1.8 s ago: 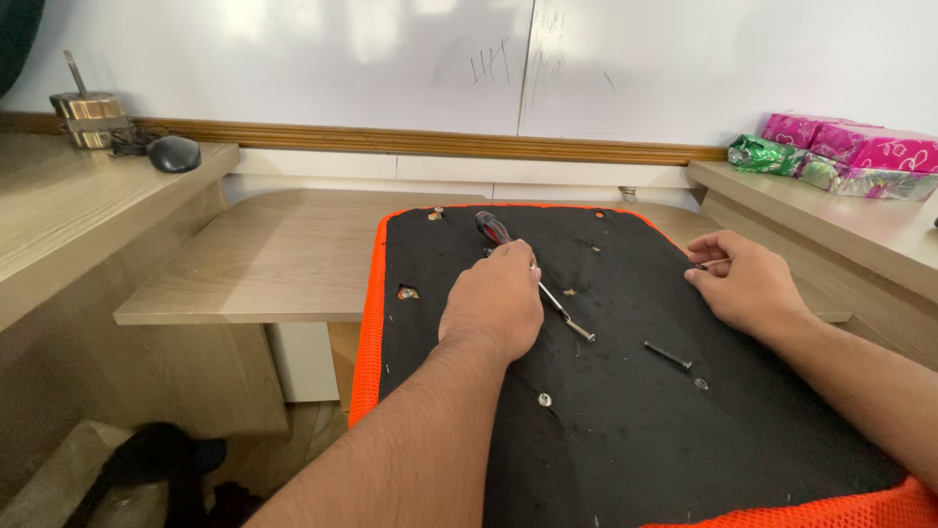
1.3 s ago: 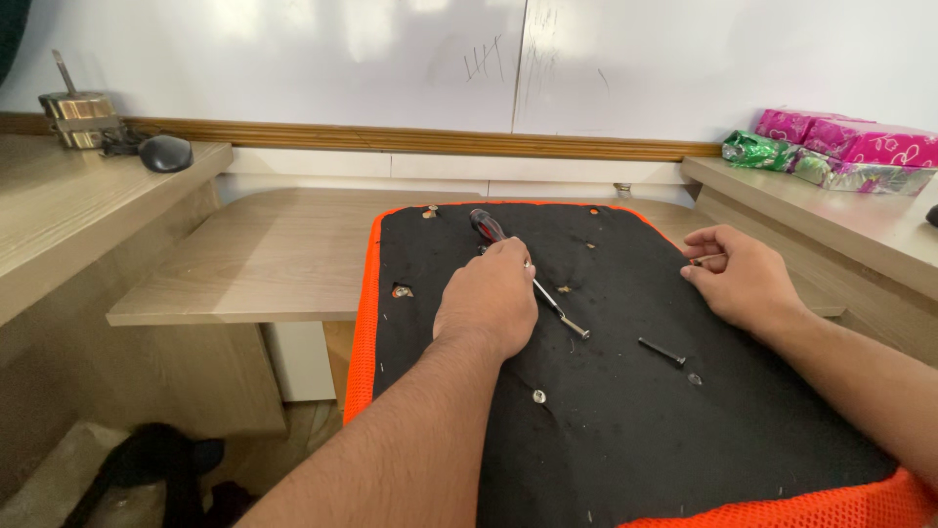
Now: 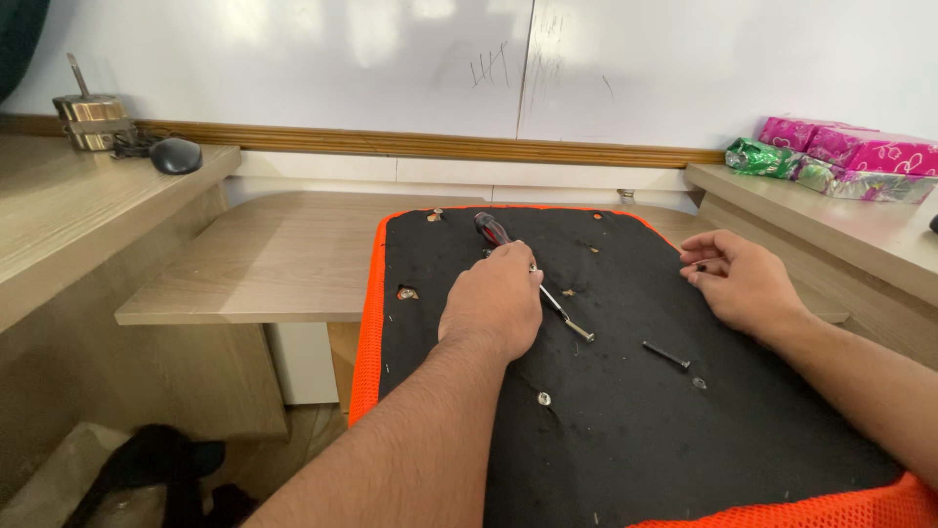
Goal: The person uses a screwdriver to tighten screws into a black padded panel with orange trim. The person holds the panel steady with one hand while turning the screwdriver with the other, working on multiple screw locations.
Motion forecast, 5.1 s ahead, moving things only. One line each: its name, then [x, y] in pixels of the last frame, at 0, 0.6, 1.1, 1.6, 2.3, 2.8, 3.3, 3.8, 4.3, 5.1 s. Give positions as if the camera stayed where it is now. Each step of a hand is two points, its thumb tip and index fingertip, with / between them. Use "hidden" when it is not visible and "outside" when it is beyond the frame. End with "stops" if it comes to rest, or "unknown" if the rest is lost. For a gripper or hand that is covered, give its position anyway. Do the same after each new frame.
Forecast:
right hand: [690, 273]/[686, 247] [691, 276]/[702, 249] [692, 277]/[701, 247] [691, 276]/[699, 241] [693, 278]/[706, 243] [693, 278]/[694, 243] [687, 279]/[704, 242] [692, 276]/[694, 238] [688, 278]/[710, 244] [697, 278]/[699, 241]

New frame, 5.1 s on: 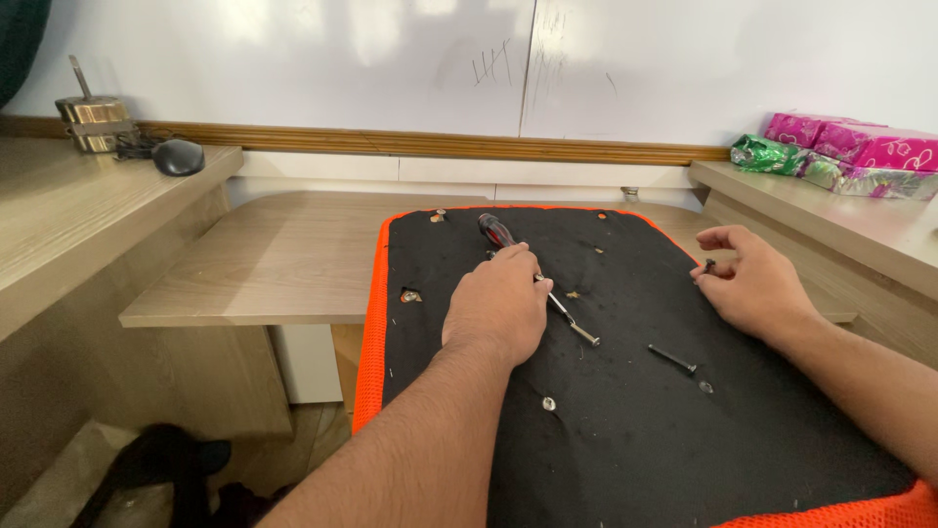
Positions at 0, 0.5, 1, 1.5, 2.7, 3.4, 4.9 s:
right hand: [704, 277]/[706, 239] [696, 276]/[712, 245] [699, 277]/[707, 244] [702, 275]/[706, 242] [700, 277]/[709, 244] [704, 276]/[707, 273] [702, 276]/[715, 243]

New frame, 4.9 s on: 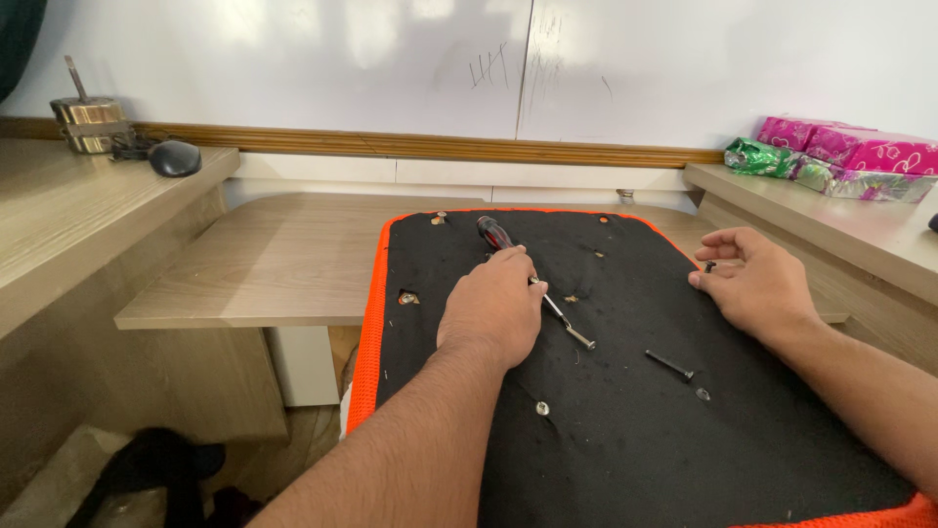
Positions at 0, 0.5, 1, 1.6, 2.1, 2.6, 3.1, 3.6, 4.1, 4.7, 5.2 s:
screwdriver with red and black handle: [526, 273] [526, 273] [526, 273] [526, 273] [526, 273] [544, 277] [550, 258] [653, 218] [699, 221] [615, 251] [563, 273]
black screw: [709, 265] [690, 269] [600, 272] [592, 274] [583, 283] hidden hidden hidden hidden hidden hidden
left hand: [539, 287]/[528, 279] [541, 285]/[529, 278] [572, 285]/[559, 281] [581, 270]/[573, 274] [583, 276]/[570, 283] [542, 264]/[535, 271] [547, 269]/[533, 277] [531, 308]/[529, 287] [557, 308]/[531, 277] [565, 313]/[542, 308] [578, 319]/[570, 286]
right hand: [696, 279]/[710, 247] [691, 261]/[697, 246] [608, 284]/[595, 262] [599, 288]/[588, 249] [591, 294]/[592, 257] [581, 308]/[580, 283] [591, 261]/[590, 288] [675, 218]/[653, 223] [665, 240]/[654, 253] [626, 269]/[627, 270] [588, 284]/[583, 253]

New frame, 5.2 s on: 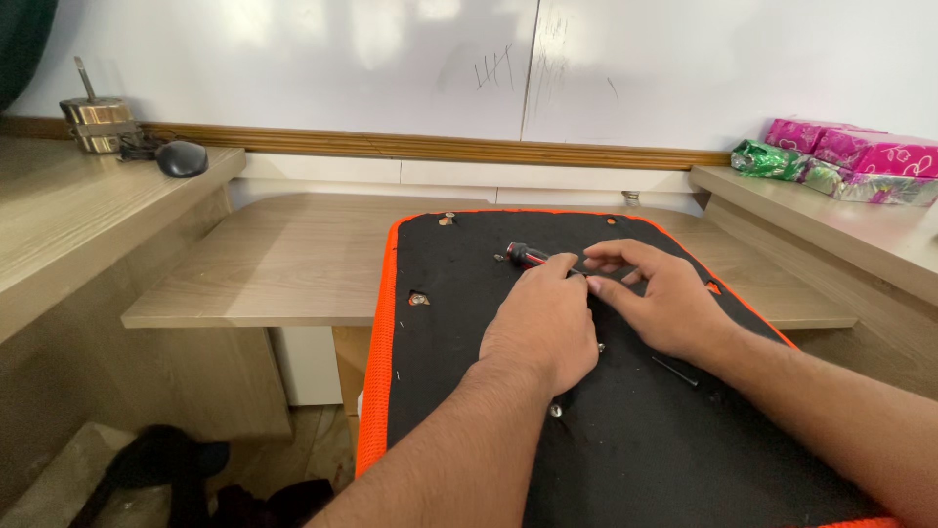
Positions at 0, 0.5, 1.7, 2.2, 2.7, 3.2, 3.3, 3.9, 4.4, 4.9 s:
screwdriver with red and black handle: [570, 273] [587, 289] stops
silver screw: [599, 346] hidden [701, 267] [708, 279] [709, 283] [732, 273] [742, 264] [705, 281] stops
left hand: [585, 319]/[577, 287] [592, 316]/[587, 261] [620, 334]/[588, 287] [617, 336]/[586, 297] [612, 333]/[583, 298] [605, 329]/[578, 295] [605, 327]/[579, 295] [605, 326]/[581, 298] [604, 327]/[581, 296] [603, 325]/[580, 287]
right hand: [595, 285]/[590, 253] [597, 286]/[592, 255] [703, 259]/[703, 248] [704, 275]/[703, 267] [709, 280]/[711, 269] [739, 262]/[742, 257] [754, 248]/[750, 248] [709, 274]/[714, 271] [708, 272]/[713, 271] [709, 270]/[720, 278]

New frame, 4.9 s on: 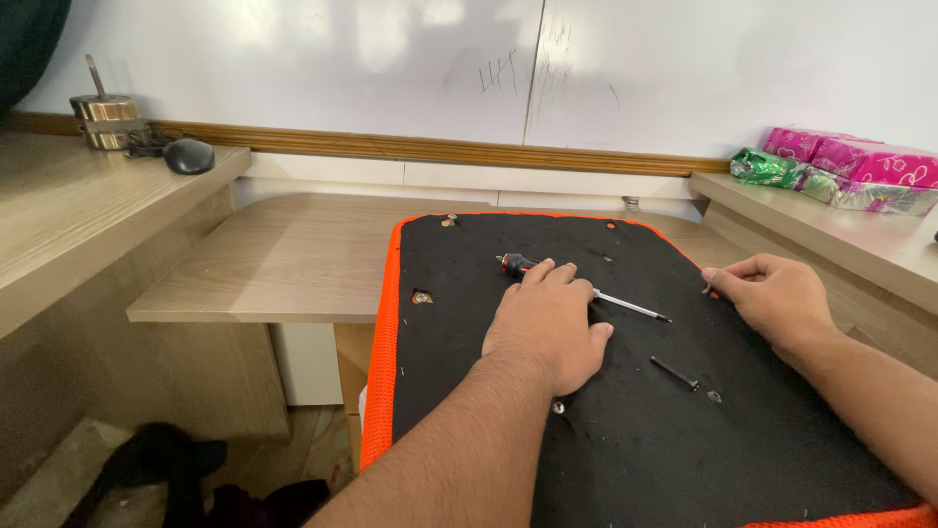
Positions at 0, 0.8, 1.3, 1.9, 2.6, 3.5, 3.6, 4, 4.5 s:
left hand: [604, 327]/[581, 289] [605, 327]/[581, 287] [602, 329]/[579, 289] [598, 326]/[578, 289] [571, 318]/[575, 311] [564, 311]/[572, 302] [566, 309]/[574, 302] [563, 307]/[570, 303] [558, 309]/[558, 312]
right hand: [709, 275]/[720, 283] [710, 275]/[712, 274] [712, 270]/[715, 279] [712, 276]/[710, 273] [703, 280]/[719, 291] [701, 275]/[714, 283] [700, 273]/[702, 275] [699, 276]/[708, 284] [702, 280]/[710, 284]

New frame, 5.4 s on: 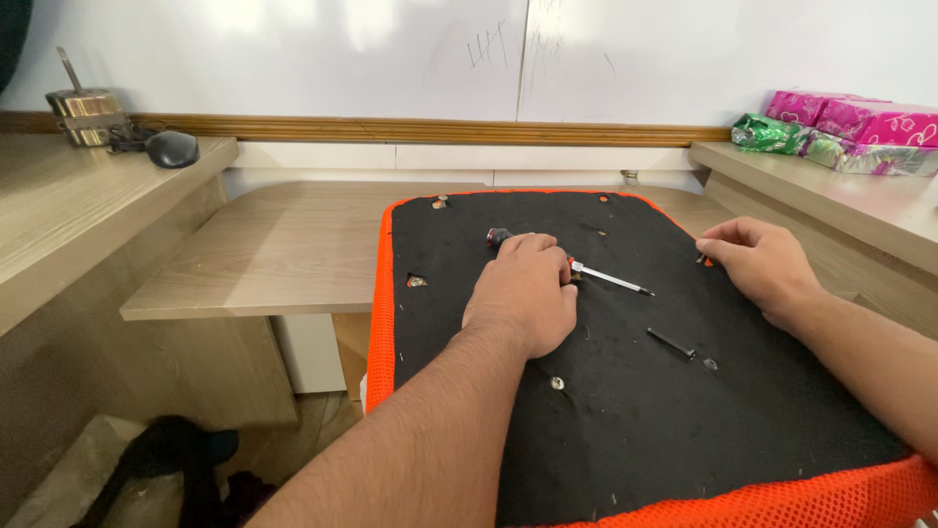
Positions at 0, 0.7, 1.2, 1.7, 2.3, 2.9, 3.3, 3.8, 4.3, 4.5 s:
right hand: [699, 241]/[701, 242] [706, 238]/[711, 242] [704, 240]/[708, 244] [704, 239]/[706, 241] [698, 243]/[694, 247] [700, 247]/[707, 257] stops

